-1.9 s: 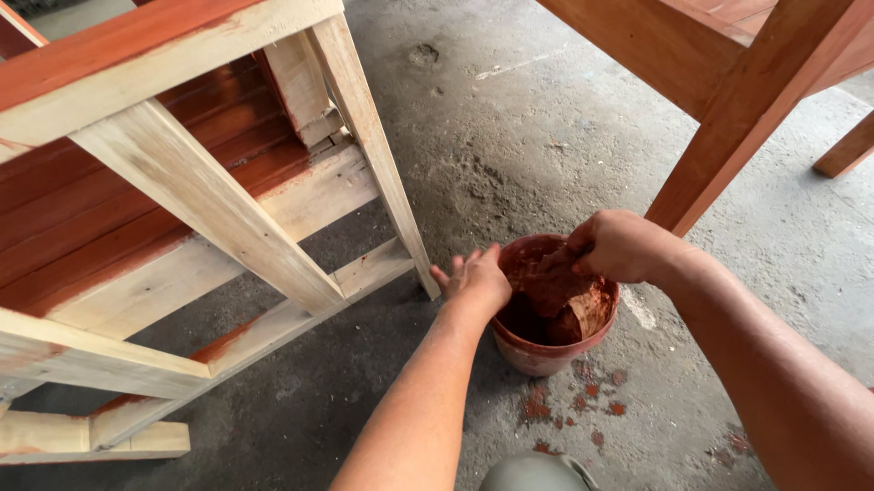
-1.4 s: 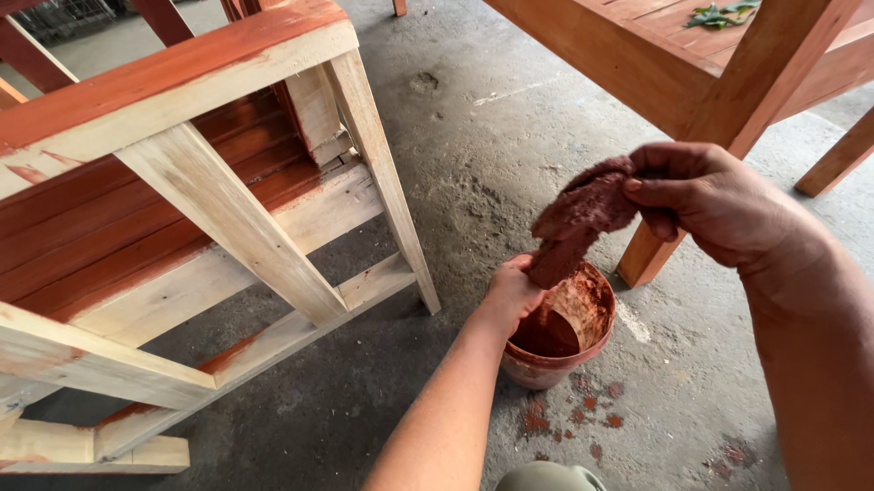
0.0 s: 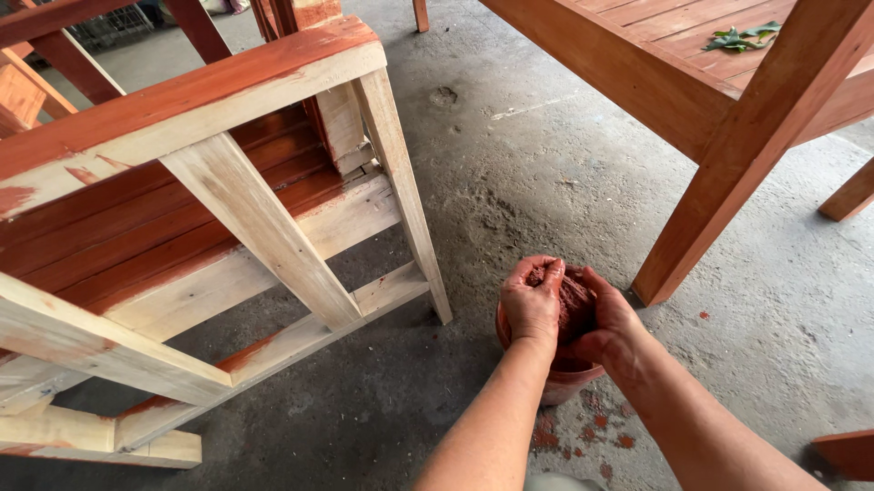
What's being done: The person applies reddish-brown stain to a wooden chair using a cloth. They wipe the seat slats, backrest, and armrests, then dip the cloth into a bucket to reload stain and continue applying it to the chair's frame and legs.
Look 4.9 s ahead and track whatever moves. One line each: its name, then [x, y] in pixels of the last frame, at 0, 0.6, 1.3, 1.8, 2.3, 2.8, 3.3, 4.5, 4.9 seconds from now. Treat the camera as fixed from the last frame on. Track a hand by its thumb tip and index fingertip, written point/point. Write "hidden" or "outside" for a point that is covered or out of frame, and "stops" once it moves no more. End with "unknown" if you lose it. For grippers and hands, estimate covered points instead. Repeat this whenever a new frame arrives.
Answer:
stain-soaked reddish-brown cloth: [571, 300] [566, 297] [563, 308] [573, 312] [527, 214] [394, 241] [369, 258] [246, 251] [15, 285]
left hand: [564, 248]/[559, 253] [541, 255]/[541, 279] [555, 280]/[554, 294] [567, 300]/[550, 282] [550, 191]/[522, 167] [370, 218]/[362, 187] [328, 202]/[320, 191] [275, 284]/[207, 210] [63, 310]/outside
right hand: [584, 269]/[562, 273] [562, 278]/[562, 281] [557, 288]/[553, 292] [581, 269]/[557, 283] [532, 254]/[530, 229] [418, 238]/[408, 217] [403, 229]/[394, 222] [268, 217]/[232, 222] [95, 288]/[92, 258]

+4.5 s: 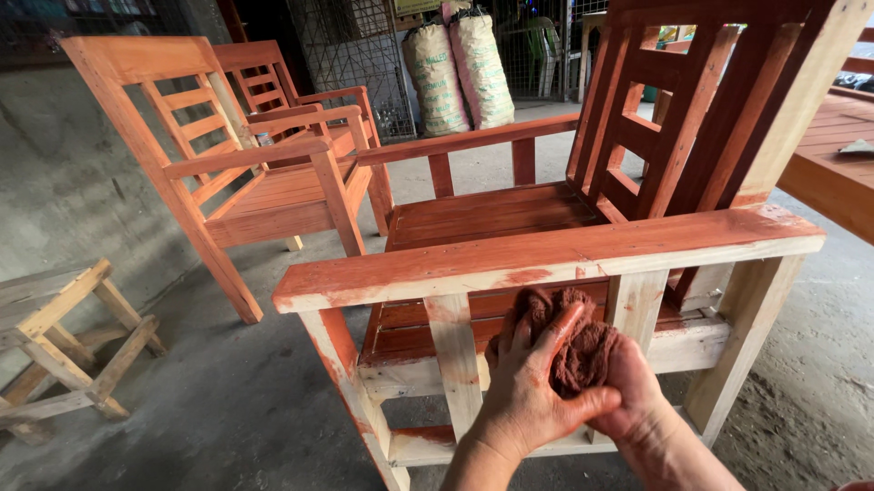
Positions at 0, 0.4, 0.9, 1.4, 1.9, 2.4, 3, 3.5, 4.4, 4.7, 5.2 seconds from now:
stain-soaked reddish-brown cloth: [571, 344] [445, 317] [428, 289] [294, 305] [376, 300] [442, 298] [423, 295] [626, 275] [721, 265] [598, 282] [575, 288]
left hand: [602, 383]/[574, 306] [460, 344]/[432, 300] [453, 298]/[431, 271] [307, 308]/[279, 292] [391, 313]/[382, 287] [463, 312]/[456, 287] [425, 319]/[449, 295] [651, 277]/[677, 286] [750, 274]/[740, 295] [601, 291]/[616, 301] [597, 280]/[617, 292]
right hand: [584, 320]/[552, 314] [487, 336]/[475, 312] [534, 279]/[528, 273] [536, 284]/[535, 280] [541, 285]/[542, 280] [549, 267]/[539, 258] [709, 250]/[669, 242] [849, 260]/[796, 246] outside/[850, 278] [848, 289]/[809, 279] [816, 254]/[767, 237]

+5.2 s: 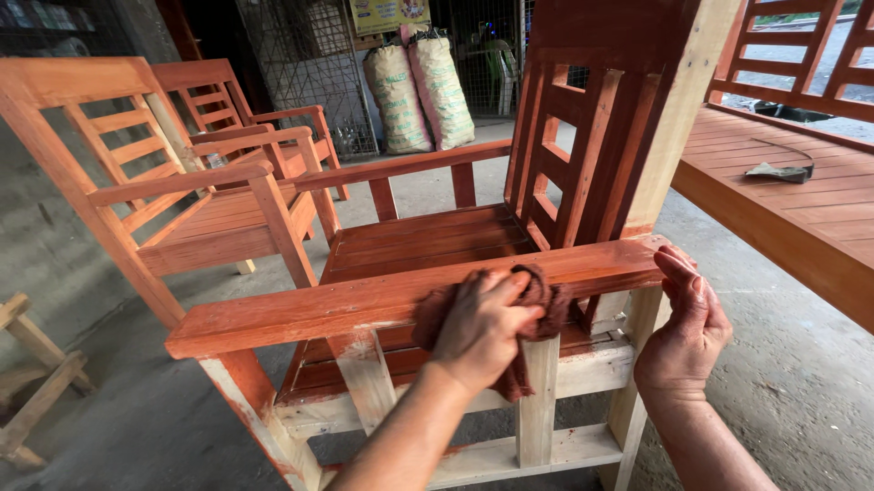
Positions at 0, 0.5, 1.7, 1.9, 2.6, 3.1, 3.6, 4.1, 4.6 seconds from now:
stain-soaked reddish-brown cloth: [498, 314] [643, 283] [406, 319] [388, 320] [300, 336] [254, 363] [268, 414] [260, 385] [254, 363]
left hand: [518, 305]/[537, 316] [671, 295]/[667, 319] [405, 334]/[425, 331] [384, 336]/[404, 334] [285, 349]/[314, 343] [277, 366]/[260, 347] [294, 394]/[233, 390] [298, 383]/[248, 366] [294, 359]/[234, 353]
right hand: [701, 279]/[664, 262] [770, 289]/[736, 277] [539, 293]/[511, 286] [515, 296]/[493, 291] [497, 301]/[478, 298] [457, 328]/[440, 327] [447, 336]/[438, 331] [461, 301]/[456, 303] [443, 289]/[450, 291]

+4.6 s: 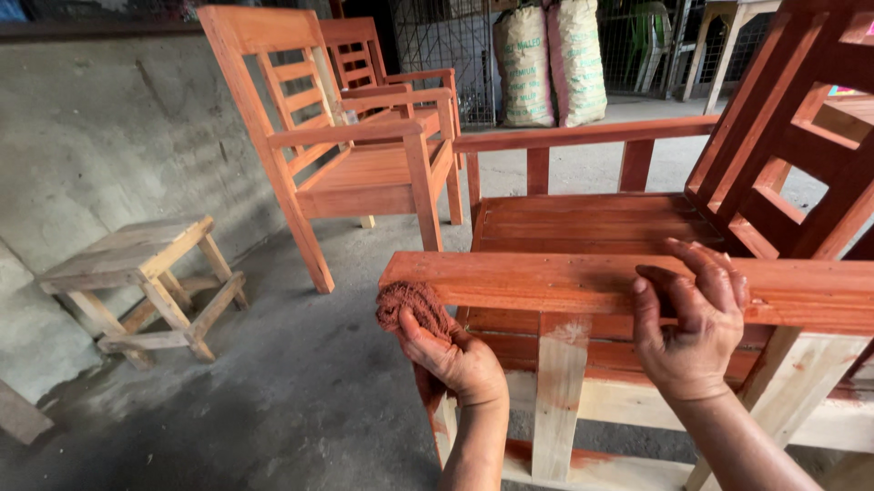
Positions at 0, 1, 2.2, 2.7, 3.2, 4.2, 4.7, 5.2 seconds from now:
stain-soaked reddish-brown cloth: [414, 316] [437, 203] [448, 184] [447, 251] [446, 199] [438, 174] [458, 301] [452, 247]
partly stained wooden armchair: [621, 273] [615, 210] [612, 200] [611, 205] [606, 211] [611, 200] stops
left hand: [447, 321]/[401, 303] [462, 226]/[440, 187] [466, 224]/[457, 183] [464, 278]/[451, 246] [479, 204]/[463, 195] [454, 200]/[442, 164] [493, 307]/[463, 289] [474, 265]/[462, 238]
right hand: [640, 280]/[645, 284] [611, 154]/[623, 122] [536, 220]/[539, 172] [530, 229]/[533, 182] [529, 236]/[532, 193] [534, 226]/[538, 178] [538, 217]/[540, 167] [538, 215]/[540, 167]

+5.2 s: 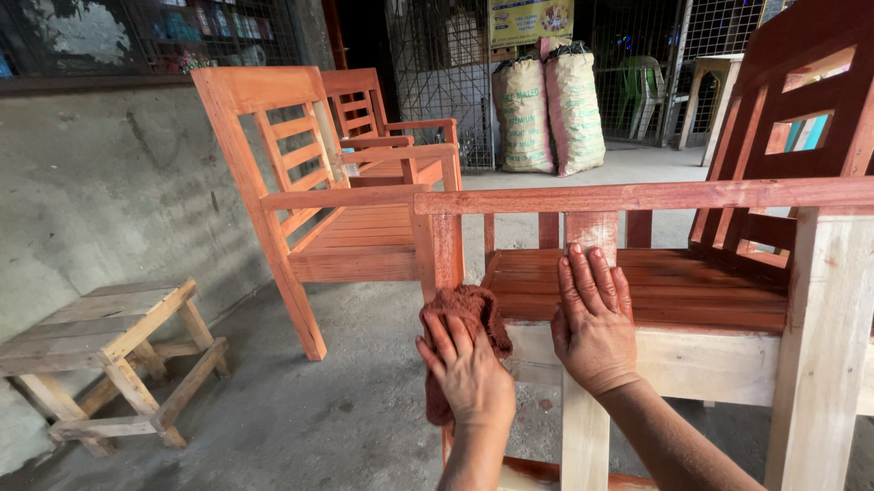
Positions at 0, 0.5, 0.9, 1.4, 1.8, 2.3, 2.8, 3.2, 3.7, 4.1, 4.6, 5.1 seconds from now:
stain-soaked reddish-brown cloth: [462, 334] [470, 376] [492, 336] [504, 379] [523, 360] [533, 338] [533, 307] [508, 352] [508, 344] [492, 344] [483, 327] [482, 348]
left hand: [487, 358]/[472, 323] [493, 396]/[485, 352] [507, 352]/[502, 319] [530, 396]/[515, 365] [539, 370]/[546, 343] [553, 359]/[558, 338] [548, 315]/[550, 301] [512, 374]/[516, 361] [517, 369]/[520, 355] [500, 313]/[487, 303] [503, 348]/[484, 316] [499, 377]/[478, 348]
right hand: [562, 308]/[565, 256] [562, 307]/[561, 261] [565, 302]/[561, 259] [565, 300]/[560, 257] [566, 304]/[561, 258] [566, 296]/[561, 251] [566, 297]/[559, 255] [565, 292]/[559, 252] [565, 289]/[558, 250] [564, 293]/[558, 251] [562, 293]/[557, 251] [559, 297]/[554, 255]

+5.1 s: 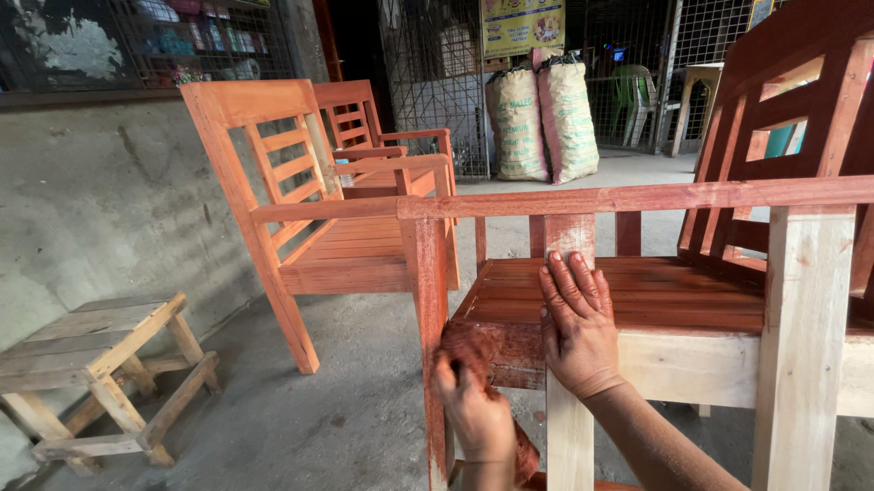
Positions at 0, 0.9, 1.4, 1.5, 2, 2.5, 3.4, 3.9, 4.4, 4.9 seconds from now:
stain-soaked reddish-brown cloth: [472, 360] [522, 379] [460, 366] [460, 388] [442, 362] [446, 390] [455, 405] [451, 374] [457, 429] [464, 423]
partly stained wooden armchair: [628, 293] [626, 290] [627, 289] [628, 289] [628, 289] [624, 288] [623, 286] [616, 269] [611, 263] [608, 249]
left hand: [489, 390]/[468, 360] [539, 403]/[536, 389] [474, 387]/[468, 371] [470, 412]/[469, 395] [448, 396]/[437, 340] [457, 391]/[456, 351] [475, 410]/[456, 374] [472, 390]/[459, 341] [463, 424]/[444, 396] [483, 428]/[448, 397]
right hand: [547, 309]/[541, 266] [550, 301]/[541, 261] [549, 300]/[541, 259] [550, 300]/[542, 259] [553, 298]/[544, 257] [556, 298]/[549, 255] [559, 290]/[550, 253] [547, 343]/[560, 288] [549, 333]/[560, 277] [552, 314]/[561, 255]

